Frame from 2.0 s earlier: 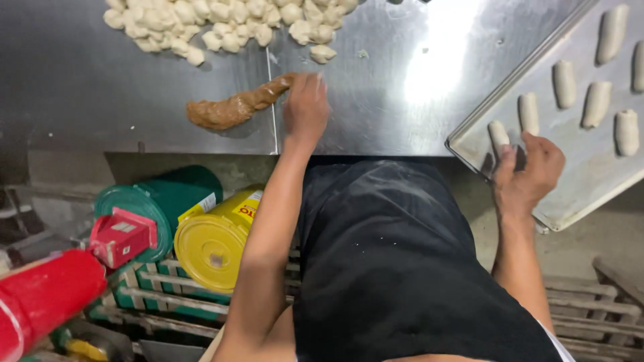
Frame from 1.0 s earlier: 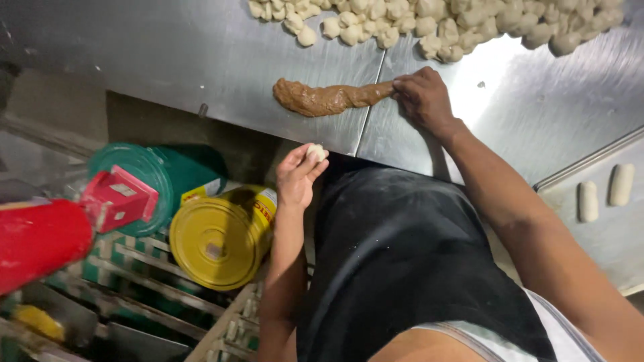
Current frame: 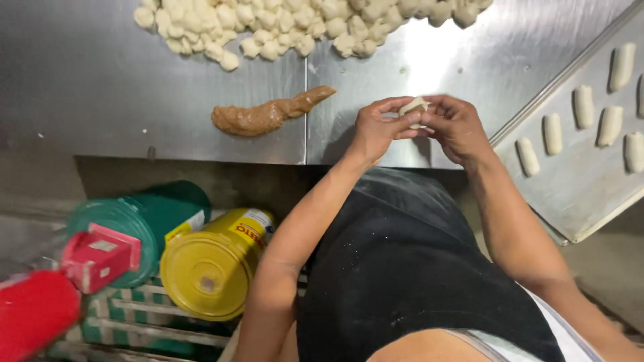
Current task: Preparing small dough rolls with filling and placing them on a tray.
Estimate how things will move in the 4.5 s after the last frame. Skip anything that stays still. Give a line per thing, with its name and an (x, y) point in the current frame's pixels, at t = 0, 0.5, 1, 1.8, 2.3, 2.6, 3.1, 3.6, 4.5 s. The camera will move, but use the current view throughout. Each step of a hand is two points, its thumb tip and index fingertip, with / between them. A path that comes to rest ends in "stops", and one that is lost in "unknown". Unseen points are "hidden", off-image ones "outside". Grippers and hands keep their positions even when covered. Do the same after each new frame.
left hand: (412, 112)/(413, 98) (413, 112)/(404, 111) (416, 108)/(413, 107) (362, 127)/(365, 119) (378, 111)/(379, 111) (412, 100)/(412, 95) (407, 108)/(409, 97) (411, 111)/(413, 94) (309, 160)/(302, 156)
right hand: (421, 110)/(425, 93) (429, 112)/(429, 107) (422, 124)/(429, 111) (384, 68)/(403, 28) (399, 79)/(413, 54) (417, 103)/(419, 94) (417, 113)/(422, 102) (426, 116)/(417, 95) (420, 58)/(472, 19)

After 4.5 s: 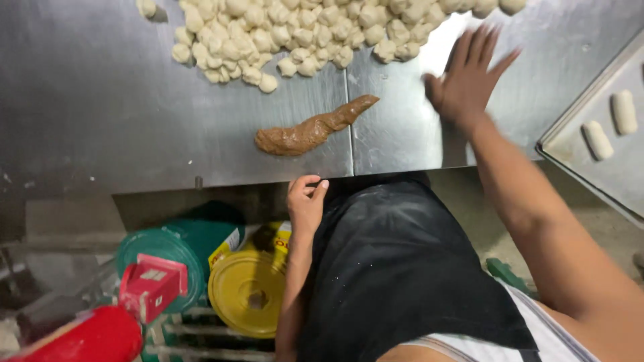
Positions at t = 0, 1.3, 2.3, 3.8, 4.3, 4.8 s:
brown filling log: (315, 130) (315, 130) (324, 128) (384, 123) (392, 81) (393, 77)
left hand: (324, 182)/(317, 179) (399, 147)/(393, 146) (328, 143)/(301, 115) (379, 162)/(356, 130) (364, 80)/(341, 47) (413, 92)/(393, 58)
right hand: (423, 75)/(470, 32) (591, 132)/(610, 116) (337, 144)/(315, 112) (381, 158)/(376, 124) (394, 98)/(407, 56) (416, 85)/(421, 48)

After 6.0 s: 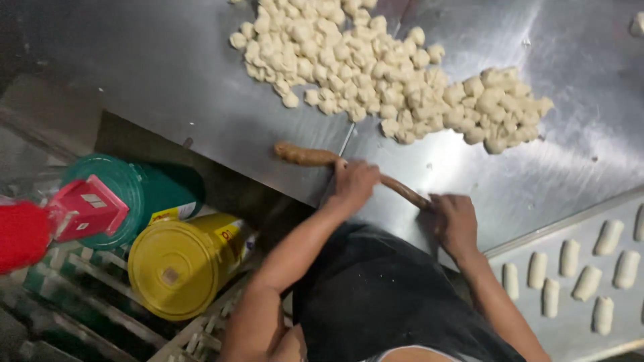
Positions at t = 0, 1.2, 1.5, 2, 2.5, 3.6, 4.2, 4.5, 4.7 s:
small white dough piece: hidden (320, 200) (343, 205) (377, 186) (458, 227) (470, 218) (518, 236) (546, 246) (546, 246)
left hand: (377, 181)/(376, 176) (325, 201)/(321, 192) (345, 206)/(341, 197) (380, 186)/(381, 184) (460, 229)/(462, 223) (440, 218)/(445, 210) (344, 217)/(343, 213) (223, 331)/(218, 326) outside
right hand: (437, 211)/(434, 195) (443, 200)/(448, 189) (440, 199)/(440, 189) (460, 199)/(461, 188) (472, 233)/(474, 220) (482, 186)/(499, 177) (515, 218)/(541, 206) (453, 254)/(466, 235) (418, 290)/(424, 269)

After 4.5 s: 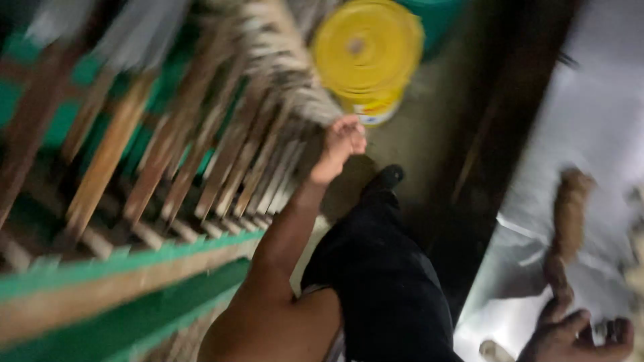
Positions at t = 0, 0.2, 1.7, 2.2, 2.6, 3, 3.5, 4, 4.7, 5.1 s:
metal tray of scored rolls: hidden hidden (375, 86) (526, 21) hidden hidden hidden hidden hidden hidden
left hand: (357, 128)/(357, 122) (224, 129)/(227, 131) (338, 174)/(341, 152) (476, 58)/(483, 56) (577, 141)/(587, 141) (449, 247)/(456, 246) outside outside outside outside
right hand: (581, 312)/(623, 320) (516, 286)/(547, 285) (528, 210)/(539, 199) (596, 343)/(611, 344) (511, 340)/(520, 339) outside outside outside outside outside

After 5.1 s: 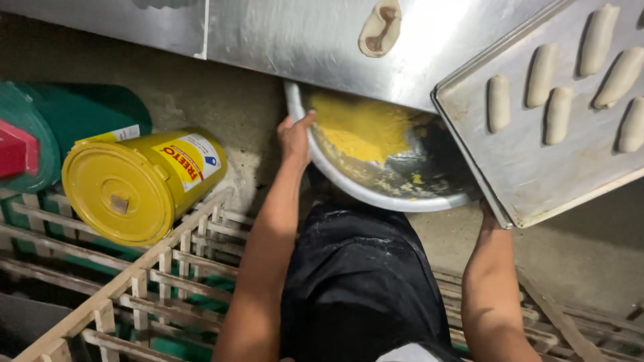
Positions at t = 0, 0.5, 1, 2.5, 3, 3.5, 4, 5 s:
small white dough piece: (380, 27) (380, 27) (380, 27) (380, 27) (380, 27) (339, 129) (330, 93) (328, 93)
large metal bowl of yellow crumbs: (387, 136) (360, 153) (264, 218) outside outside hidden hidden hidden
small bit of brown filling: (381, 28) (381, 28) (381, 28) hidden hidden (315, 122) (325, 91) (324, 98)
left hand: (312, 113)/(310, 114) (248, 161)/(263, 173) (145, 297)/(175, 278) outside outside outside (306, 82)/(309, 72) (294, 85)/(308, 78)
right hand: (502, 183)/(492, 176) (497, 174)/(490, 170) (390, 164)/(382, 175) outside outside (298, 128)/(308, 127) (323, 87)/(330, 85) (326, 82)/(333, 63)

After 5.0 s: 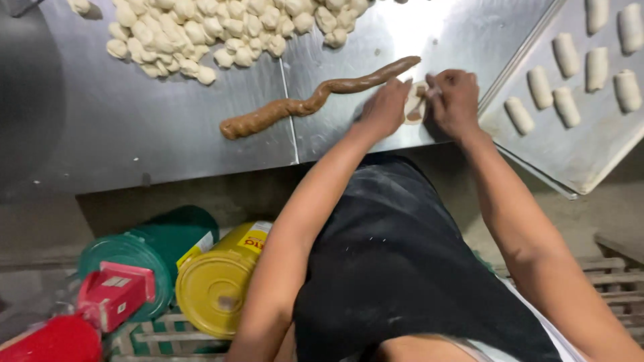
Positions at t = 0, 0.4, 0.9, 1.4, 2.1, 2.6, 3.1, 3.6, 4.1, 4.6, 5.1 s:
small white dough piece: (416, 104) (418, 105) (415, 107) (415, 112) (454, 119) (486, 126) (610, 146) (639, 121) stops
metal tray of plain rolls: (579, 85) (579, 85) (579, 85) (579, 85) (579, 85) (579, 85) (579, 85) outside (613, 59) stops
small white dough piece: hidden hidden hidden hidden hidden hidden hidden hidden hidden (290, 172) (299, 142)
left hand: (400, 106)/(409, 95) (414, 98)/(415, 83) (409, 104)/(411, 88) (410, 116)/(413, 101) (304, 160)/(294, 153) (323, 127)/(316, 122) (450, 127)/(443, 118) (535, 124)/(523, 111) (460, 8)/outside (294, 177)/(280, 159) (302, 148)/(296, 132)
right hand: (430, 91)/(432, 73) (421, 98)/(434, 89) (421, 107)/(425, 91) (424, 116)/(421, 105) (425, 45)/(484, 16) (488, 125)/(497, 113) (610, 157)/(629, 152) outside/(632, 164) outside (423, 97)/(423, 83) (438, 78)/(441, 71)

